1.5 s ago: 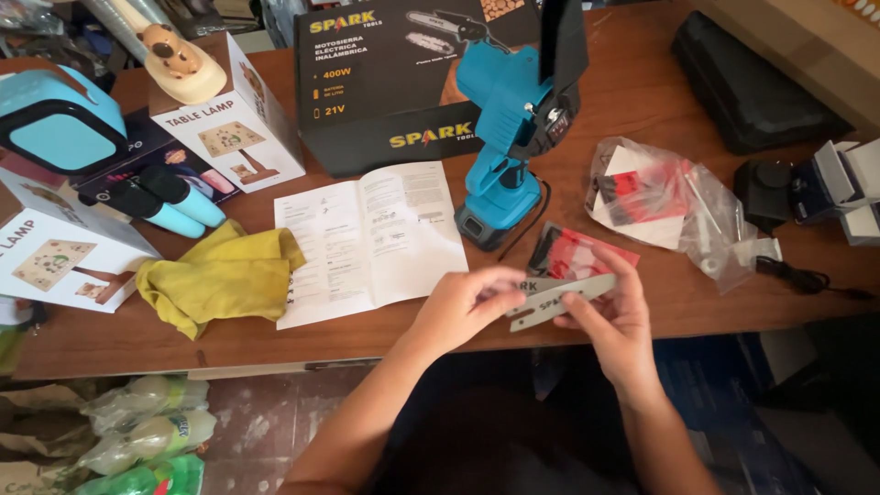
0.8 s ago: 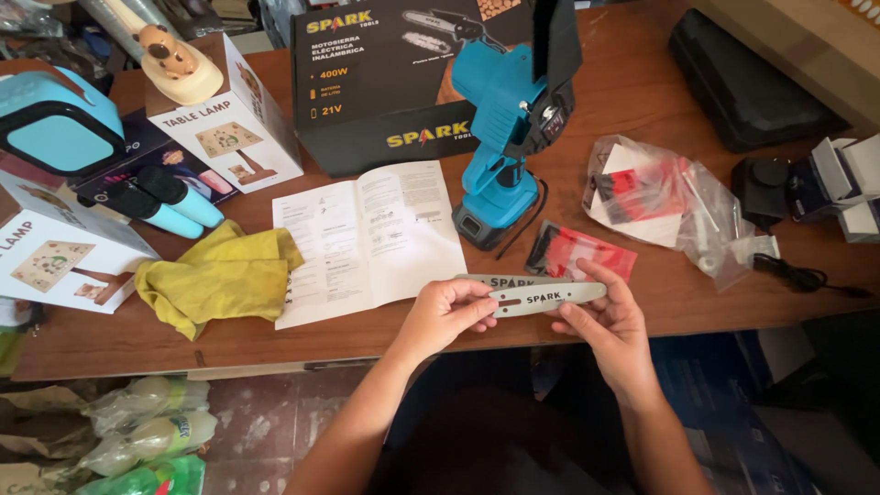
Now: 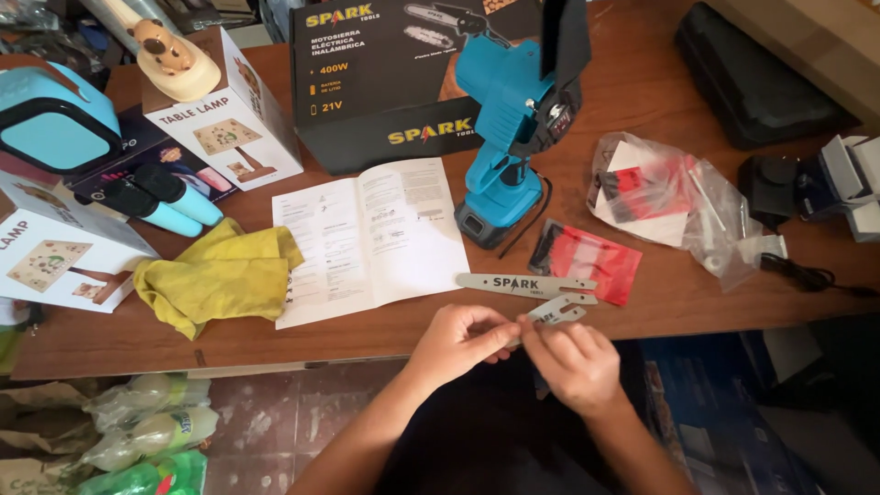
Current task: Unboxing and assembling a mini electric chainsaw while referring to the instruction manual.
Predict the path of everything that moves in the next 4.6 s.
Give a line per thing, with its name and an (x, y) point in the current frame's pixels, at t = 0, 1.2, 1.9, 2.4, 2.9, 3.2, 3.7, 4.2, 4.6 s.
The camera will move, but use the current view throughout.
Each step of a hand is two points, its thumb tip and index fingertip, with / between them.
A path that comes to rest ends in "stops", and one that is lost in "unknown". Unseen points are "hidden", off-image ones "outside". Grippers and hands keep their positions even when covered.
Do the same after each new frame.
short grey SPARK guide bar: (547, 315) (521, 320) (523, 315) (526, 309) (535, 304) (568, 308) stops
red packet with saw chain: (648, 190) (648, 190) (648, 190) (648, 190) (648, 190) (648, 190) (676, 177) (669, 178) (686, 168)
large clear plastic bag: (670, 201) (670, 201) (670, 201) (670, 201) (670, 201) (670, 201) (693, 198) (690, 204) (710, 206)
left hand: (518, 330)/(519, 337) (484, 312)/(488, 316) (492, 321)/(496, 305) (493, 314)/(496, 302) (509, 316)/(509, 294) (575, 291)/(579, 266) (638, 197)/(639, 190) (642, 190)/(637, 178) (661, 165)/(668, 168)
right hand: (527, 330)/(523, 318) (566, 336)/(573, 302) (565, 335)/(567, 309) (564, 324)/(567, 302) (580, 304)/(592, 272) (639, 230)/(626, 190) (649, 226)/(656, 220) (667, 224)/(658, 208) (661, 221)/(688, 182)

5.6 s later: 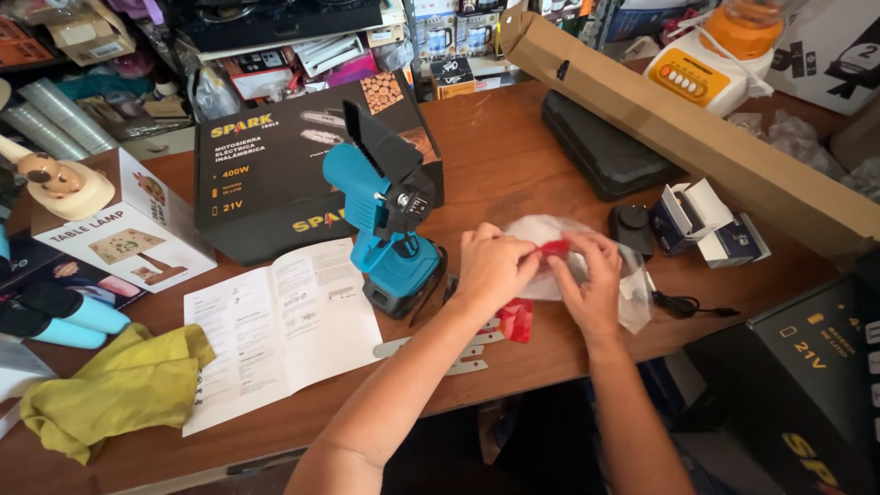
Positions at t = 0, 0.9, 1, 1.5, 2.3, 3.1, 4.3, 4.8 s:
red packet with saw chain: (550, 252) (522, 252) (509, 275) (491, 287) (464, 310) stops
white SPARK paper card: (545, 247) (559, 251) (561, 252) (561, 248) (563, 256) stops
left hand: (539, 259)/(536, 256) (504, 237)/(510, 232) (494, 257)/(503, 255) (504, 287)/(492, 273) (523, 287)/(529, 255) (559, 238)/(566, 230) (587, 254)/(581, 246) (594, 239)/(584, 238)
right hand: (549, 258)/(560, 237) (556, 260)/(569, 226) (566, 261)/(582, 217) (571, 254)/(588, 213) (618, 250)/(621, 222) (610, 277)/(616, 268) (660, 282)/(656, 266) (650, 275)/(651, 261)

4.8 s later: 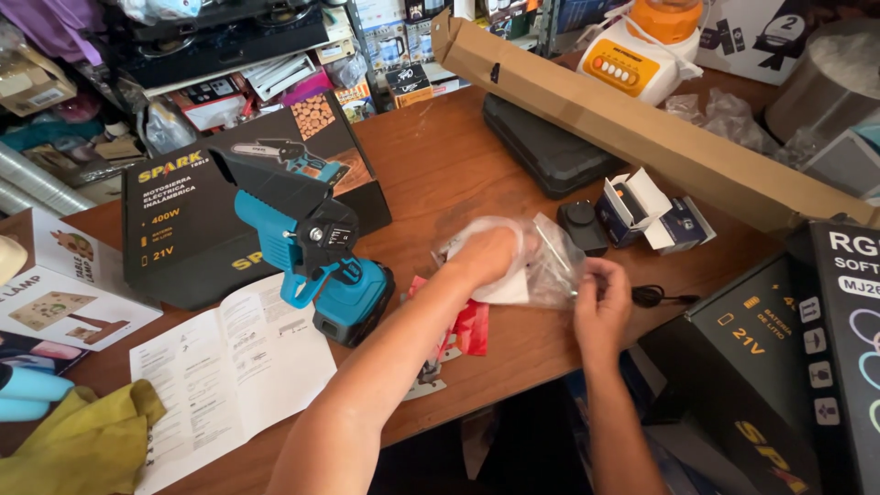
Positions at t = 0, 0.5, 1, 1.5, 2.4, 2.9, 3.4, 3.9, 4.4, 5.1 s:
large clear plastic bag: (514, 261) (489, 255) (478, 273) (504, 272) (496, 281) (496, 281) (496, 281) (496, 281) (496, 281) (506, 281)
small metal socket wrench: hidden hidden hidden (406, 309) (392, 354) (379, 353) (366, 360) (358, 351) (371, 339) hidden
white SPARK paper card: (498, 275) (476, 267) (448, 286) (474, 283) (459, 287) (459, 287) (459, 287) (459, 287) (459, 287) (493, 295)
left hand: (529, 246)/(523, 245) (481, 246)/(478, 250) (438, 292)/(430, 302) (360, 334)/(368, 322) (342, 414)/(367, 394) (334, 425)/(352, 404) (338, 414)/(345, 412) (322, 372)/(319, 374) (376, 357)/(380, 345) (509, 291)/(495, 302)
right hand: (590, 276)/(590, 262) (561, 271)/(565, 258) (562, 275)/(552, 261) (572, 278)/(572, 281) (388, 357)/(384, 359) (376, 355)/(373, 354) (356, 375)/(372, 387) (446, 331)/(448, 314) (452, 329)/(440, 311) (541, 288)/(549, 262)

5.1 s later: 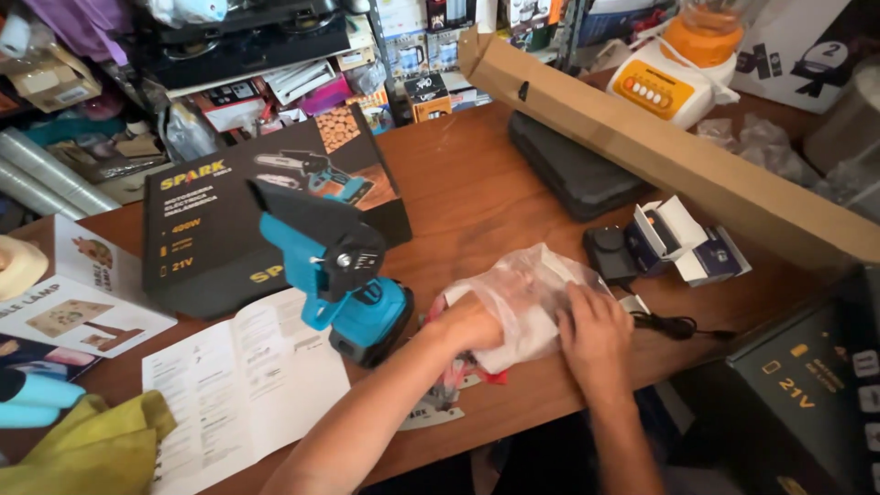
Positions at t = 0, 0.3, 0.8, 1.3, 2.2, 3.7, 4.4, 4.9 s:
large clear plastic bag: (525, 302) (517, 301) (520, 303) (526, 295) (500, 307) (500, 307) (506, 299) (510, 301)
white SPARK paper card: (512, 316) (505, 311) (491, 329) (428, 357) (407, 391) (398, 390) (371, 377) (376, 380)
left hand: (529, 313)/(513, 324) (543, 333)/(547, 297) (505, 304)/(517, 286) (398, 358)/(413, 364) (358, 438)/(337, 353) (368, 427)/(363, 377) (354, 402)/(358, 364) (357, 399)/(362, 360)
right hand: (562, 311)/(571, 284) (567, 310)/(571, 282) (574, 307)/(570, 286) (578, 305)/(572, 282) (447, 379)/(450, 365) (451, 376)/(453, 357) (436, 374)/(447, 341) (435, 383)/(446, 339)

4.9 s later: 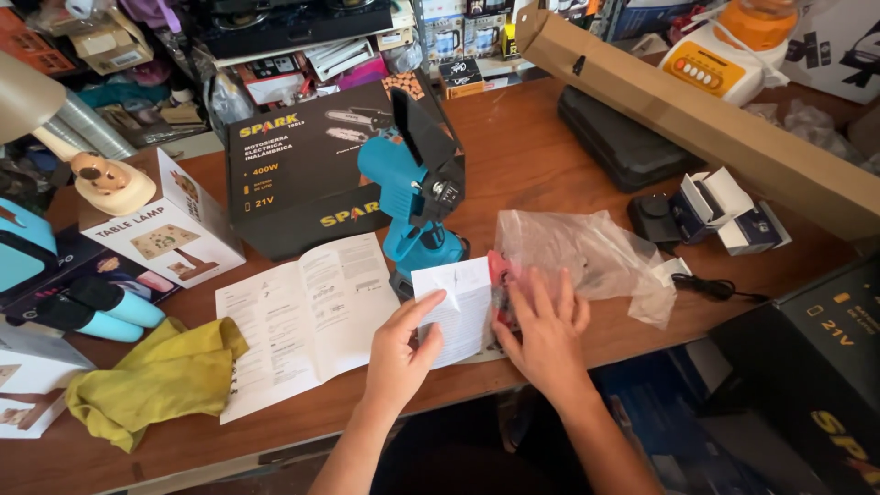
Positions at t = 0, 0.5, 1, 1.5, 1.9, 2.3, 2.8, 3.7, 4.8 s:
large clear plastic bag: (571, 256) (578, 267) (571, 283) (587, 322) (596, 324) (565, 299) (555, 288) (546, 341) (568, 174)
white SPARK paper card: (454, 311) (492, 323) (489, 312) (516, 325) (517, 322) (529, 308) (534, 298) (543, 343) (550, 170)
left hand: (435, 327)/(442, 291) (463, 330)/(469, 296) (466, 320)/(468, 286) (509, 342)/(518, 304) (519, 353)/(499, 290) (529, 357)/(507, 302) (515, 339)/(482, 277) (497, 334)/(497, 296) (459, 305)/(398, 255)
right hand: (497, 326)/(510, 286) (555, 346)/(556, 304) (558, 363)/(549, 327) (539, 372)/(526, 332) (531, 340)/(552, 295) (532, 332)/(533, 313) (492, 390)/(509, 359) (561, 361)/(567, 340) (503, 244)/(499, 210)

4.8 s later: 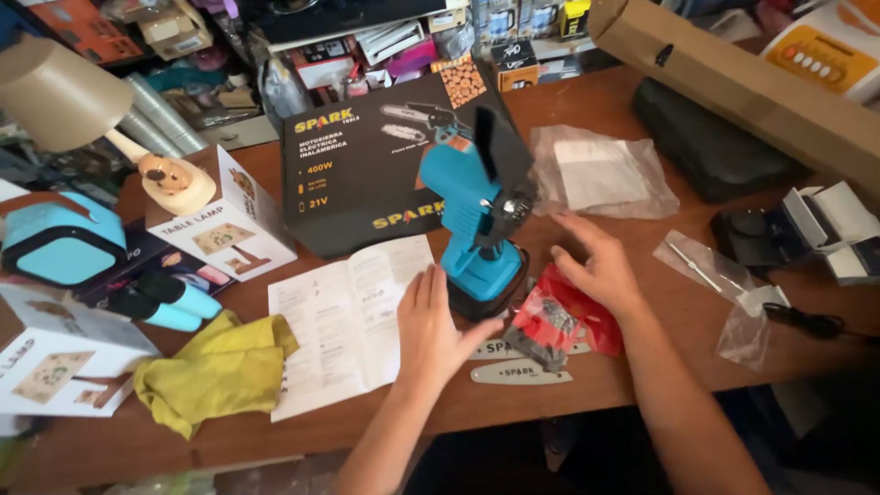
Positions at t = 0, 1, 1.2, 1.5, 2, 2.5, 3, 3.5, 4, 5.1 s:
blue and black mini chainsaw: (478, 209) (576, 180) (590, 182) (589, 186) (607, 183) (620, 176) (698, 105) (718, 148) (659, 227) (671, 221)
left hand: (504, 320)/(442, 263) (564, 288)/(526, 241) (561, 298)/(532, 236) (549, 295)/(523, 250) (594, 294)/(547, 246) (599, 296)/(554, 246) (616, 309)/(545, 226) (641, 336)/(591, 231) (611, 319)/(576, 255) (548, 254)/(595, 264)
right hand: (554, 254)/(552, 217) (548, 246)/(567, 197) (560, 233)/(572, 201) (565, 233)/(577, 203) (571, 230)/(585, 210) (582, 227)/(597, 208) (622, 175)/(651, 160) (612, 195)/(627, 210) (612, 196)/(609, 215) (570, 242)/(587, 234)

